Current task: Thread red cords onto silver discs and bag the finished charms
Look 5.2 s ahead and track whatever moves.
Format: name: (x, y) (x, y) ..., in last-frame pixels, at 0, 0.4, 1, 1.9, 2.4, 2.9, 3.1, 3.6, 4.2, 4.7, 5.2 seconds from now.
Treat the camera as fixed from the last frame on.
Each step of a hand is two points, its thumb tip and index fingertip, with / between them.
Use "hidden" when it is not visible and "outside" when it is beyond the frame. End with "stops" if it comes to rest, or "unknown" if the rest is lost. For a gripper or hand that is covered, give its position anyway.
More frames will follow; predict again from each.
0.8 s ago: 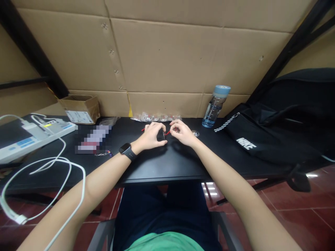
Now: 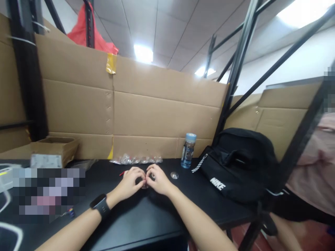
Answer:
silver disc with red cord: (144, 185) (145, 184) (146, 186) (144, 185) (143, 182) (143, 172) (143, 171) (145, 170) (144, 175) (145, 179) (146, 179)
silver disc with red cord: (149, 178) (156, 173) (156, 177) (155, 177) (151, 171) (153, 174) (152, 172) (151, 169) (146, 175) (146, 179) (147, 179)
left hand: (147, 179)/(147, 181) (145, 179)/(144, 181) (146, 183)/(147, 183) (145, 181)/(146, 182) (144, 178)/(145, 178) (140, 169)/(141, 169) (140, 168)/(139, 170) (144, 169)/(141, 170) (144, 174)/(141, 175) (144, 178)/(142, 177) (144, 178)/(138, 176)
right hand: (148, 177)/(148, 177) (159, 176)/(156, 174) (160, 173)/(157, 174) (157, 174)/(153, 173) (155, 168)/(153, 168) (157, 171)/(154, 171) (156, 170)/(154, 169) (154, 168)/(153, 167) (148, 174)/(146, 175) (148, 181)/(145, 173) (145, 187)/(145, 175)

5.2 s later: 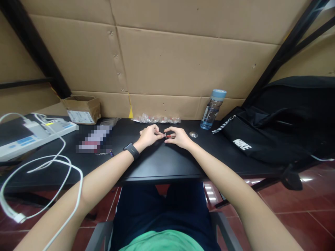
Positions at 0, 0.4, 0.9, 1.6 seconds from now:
left hand: (163, 136)/(158, 133) (155, 132)/(157, 129) (142, 128)/(144, 126) (125, 127)/(120, 124)

